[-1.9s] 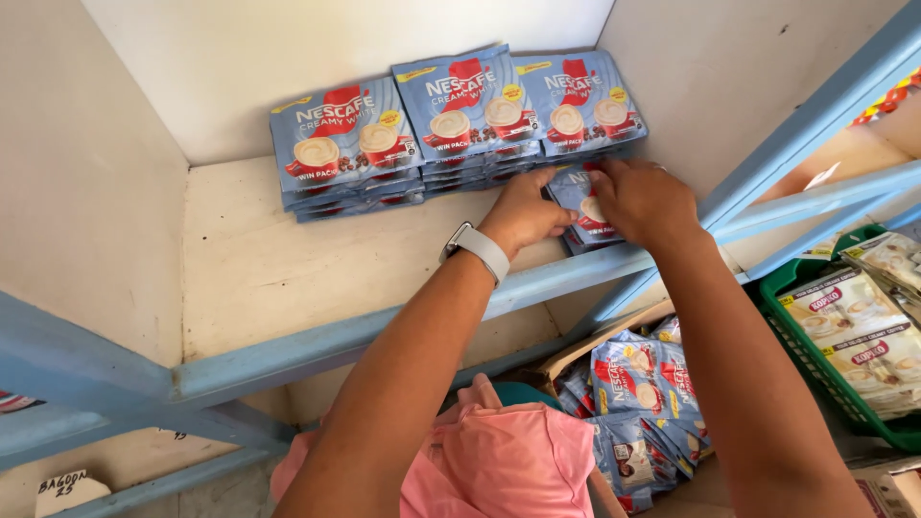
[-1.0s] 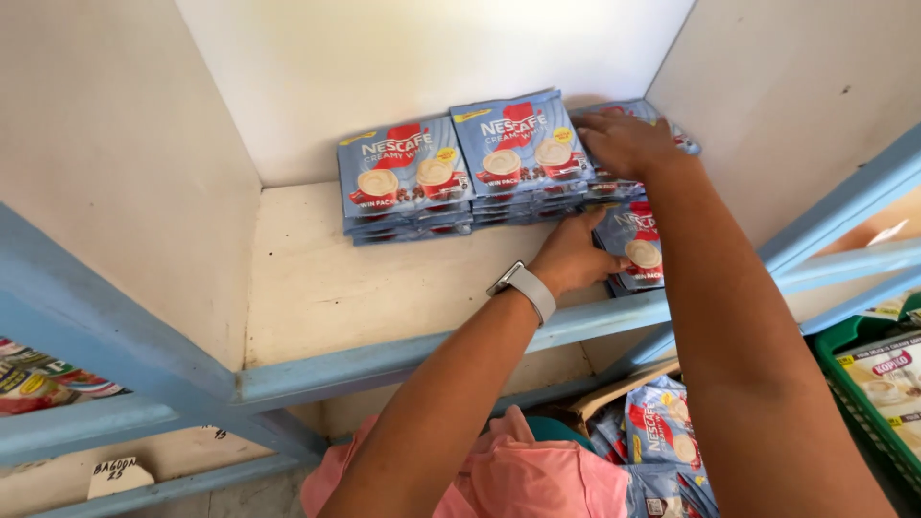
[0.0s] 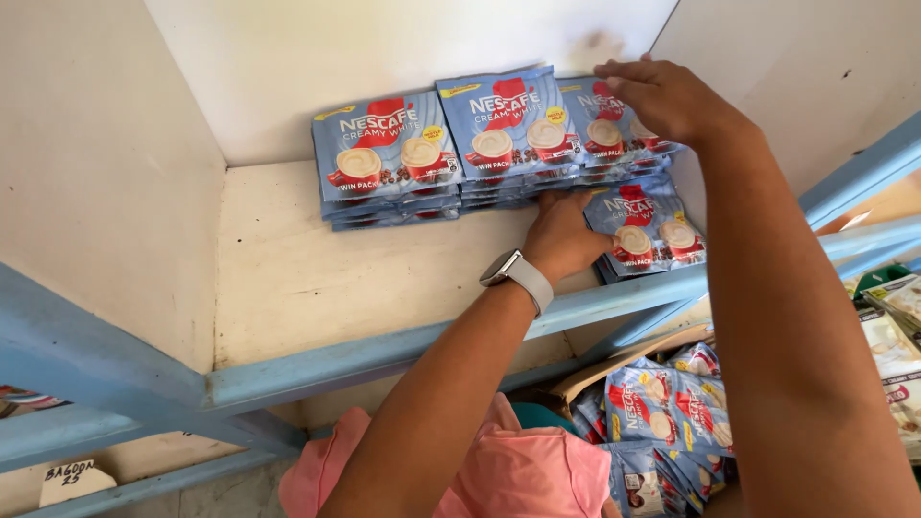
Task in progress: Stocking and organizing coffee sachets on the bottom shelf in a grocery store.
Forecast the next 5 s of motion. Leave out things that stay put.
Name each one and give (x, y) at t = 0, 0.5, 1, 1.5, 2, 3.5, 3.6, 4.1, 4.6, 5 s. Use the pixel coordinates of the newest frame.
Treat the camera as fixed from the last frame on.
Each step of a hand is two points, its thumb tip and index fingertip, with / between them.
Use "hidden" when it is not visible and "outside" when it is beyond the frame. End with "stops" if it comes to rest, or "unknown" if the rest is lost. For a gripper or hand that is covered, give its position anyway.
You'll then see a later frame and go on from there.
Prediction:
blue Nescafe sachet bunch: (646, 227) (644, 217) (635, 219) (676, 229) stops
blue Nescafe sachet bunch: hidden hidden hidden hidden (688, 398) (795, 417) (785, 422) (664, 456) (633, 463) (612, 461)
left hand: (616, 247)/(599, 188) (616, 238)/(588, 181) (612, 241)/(586, 183) (637, 270)/(615, 200) (693, 444)/(698, 431) (735, 395)/(731, 394) (729, 425)/(726, 385) (635, 486)/(630, 442) (604, 476)/(600, 450) (589, 460)/(582, 442)
right hand: (613, 85)/(601, 75) (654, 205)/(652, 186) (637, 233)/(656, 194) (630, 470)/(637, 430) (682, 433)/(684, 424) (848, 488)/(857, 505) (852, 507)/outside (683, 481)/(692, 448) (701, 480)/(680, 455) (676, 494)/(670, 436)

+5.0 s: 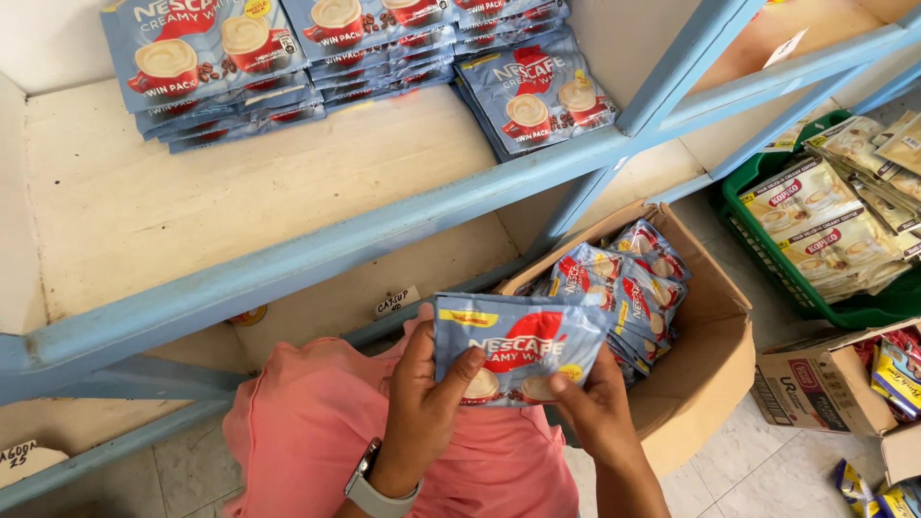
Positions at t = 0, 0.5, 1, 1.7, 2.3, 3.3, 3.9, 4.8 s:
blue Nescafe sachet bunch: (515, 350) (532, 290) (531, 86) (527, 76) (523, 80) (553, 95) stops
blue Nescafe sachet bunch: hidden hidden hidden hidden hidden hidden (611, 294) (680, 330)
left hand: (480, 350)/(476, 335) (483, 328)/(474, 264) (488, 91)/(488, 64) (505, 82)/(484, 29) (510, 103)/(481, 47) (683, 276)/(689, 266) (578, 330)/(581, 331) (617, 341)/(624, 299)
right hand: (571, 367)/(568, 315) (596, 309)/(606, 266) (591, 187)/(634, 135) (517, 74)/(519, 31) (528, 63)/(521, 32) (619, 290)/(625, 269) (614, 279)/(622, 261) (720, 375)/(740, 330)

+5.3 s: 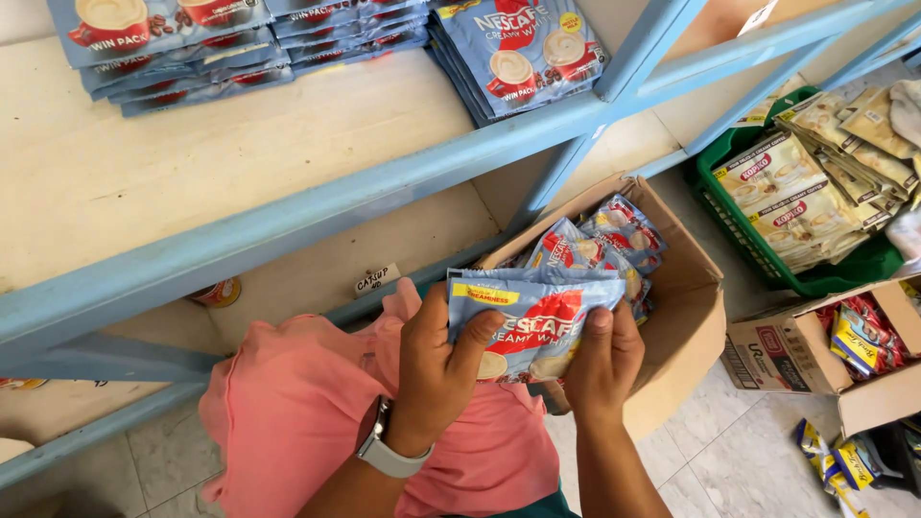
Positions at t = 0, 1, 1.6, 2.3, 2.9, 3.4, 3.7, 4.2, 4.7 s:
blue Nescafe sachet bunch: (532, 325) (509, 217) (497, 50) (516, 18) (513, 30) (512, 18) (515, 11) (528, 28) (528, 28)
left hand: (501, 315)/(490, 294) (470, 257)/(469, 172) (480, 69)/(454, 26) (513, 36)/outside (499, 59)/outside (509, 53)/(465, 12) (494, 44)/outside (611, 200)/(629, 163) (562, 322)/(562, 317)
right hand: (599, 310)/(579, 289) (584, 259)/(599, 181) (553, 179)/(573, 118) (545, 18)/outside (522, 5)/outside outside outside (645, 269)/(636, 249) (594, 287)/(589, 263)

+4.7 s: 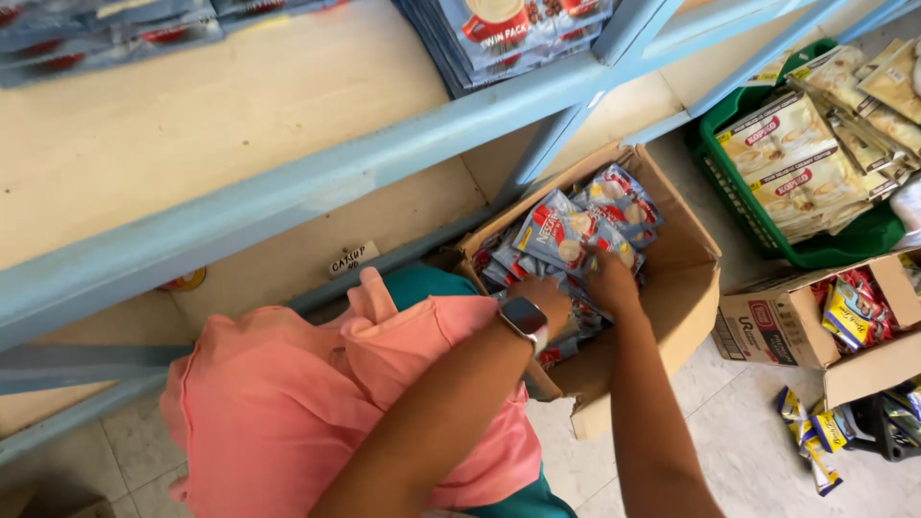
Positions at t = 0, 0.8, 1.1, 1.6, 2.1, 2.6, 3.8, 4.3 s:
blue Nescafe sachet bunch: (578, 240) (573, 251) (643, 229) (612, 260) (526, 369) (450, 300) (310, 40) (311, 44)
left hand: (554, 314)/(555, 307) (547, 308)/(548, 303) (604, 278)/(562, 264) (553, 273)/(560, 226) (461, 397)/(459, 349) (331, 354)/(348, 298) (248, 105)/(247, 59) (275, 124)/(283, 107)
right hand: (591, 272)/(586, 246) (591, 248)/(602, 253) (670, 240)/(670, 245) (652, 332)/(703, 293) (571, 374)/(589, 332) (492, 302)/(480, 289) (245, 89)/(252, 20) (286, 97)/(281, 36)

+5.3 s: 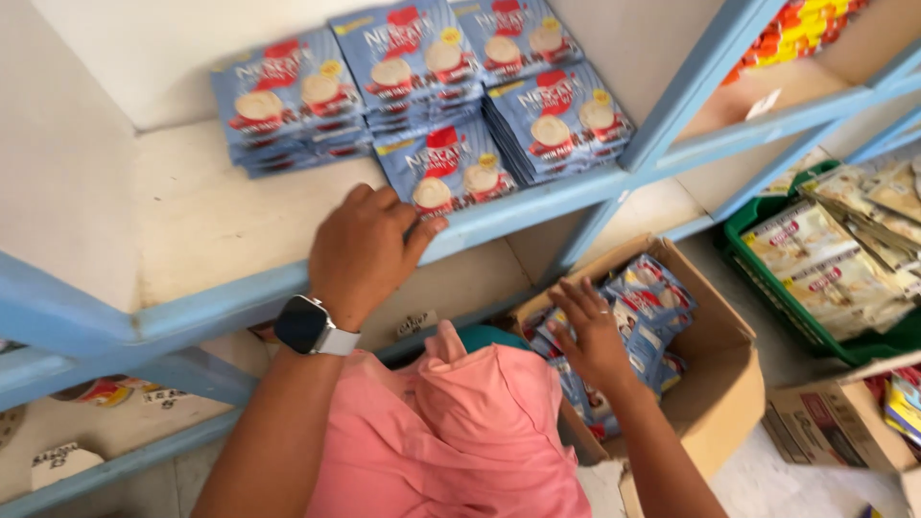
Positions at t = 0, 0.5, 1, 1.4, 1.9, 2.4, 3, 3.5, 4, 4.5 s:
blue Nescafe sachet bunch: hidden hidden (608, 310) (622, 303) (614, 321) (653, 348) (581, 368) (560, 370) (517, 355) (482, 352)
left hand: (442, 226)/(411, 229) (628, 333)/(611, 330) (585, 356)/(579, 351) (619, 363)/(600, 288) (532, 300)/(544, 283) (588, 404)/(618, 369) (554, 341)/(538, 324) (537, 347)/(522, 330) (474, 359)/(451, 348) (451, 361)/(426, 338)
right hand: (550, 325)/(551, 290) (597, 338)/(631, 317) (626, 322)/(642, 309) (659, 334)/(638, 314) (699, 335)/(680, 305) (712, 317)/(671, 289) (681, 424)/(596, 340) (645, 419)/(588, 364) (587, 360)/(584, 342) (555, 362)/(557, 347)

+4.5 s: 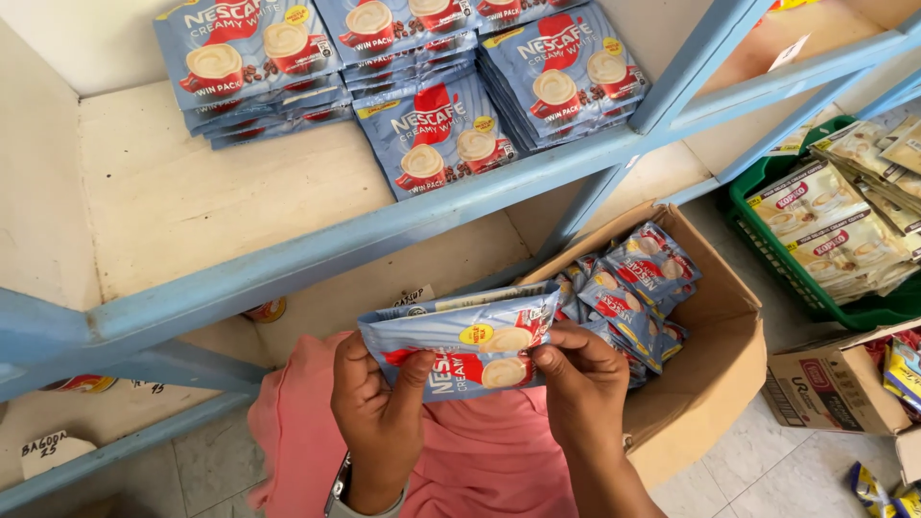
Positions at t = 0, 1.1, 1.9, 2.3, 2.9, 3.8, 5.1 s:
blue Nescafe sachet bunch: (460, 345) (499, 316) (544, 285) (530, 305) (433, 134) (424, 118) (432, 142)
left hand: (425, 357)/(397, 331) (428, 339)/(381, 273) (538, 387)/(534, 400) (480, 351)/(464, 304) (386, 153)/(374, 130) (400, 169)/(379, 120) (609, 281)/(625, 265)
right hand: (542, 353)/(544, 336) (603, 298)/(591, 292) (655, 299)/(630, 277) (634, 320)/(612, 304) (531, 167)/(551, 172) (399, 179)/(394, 112) (619, 440)/(643, 460)

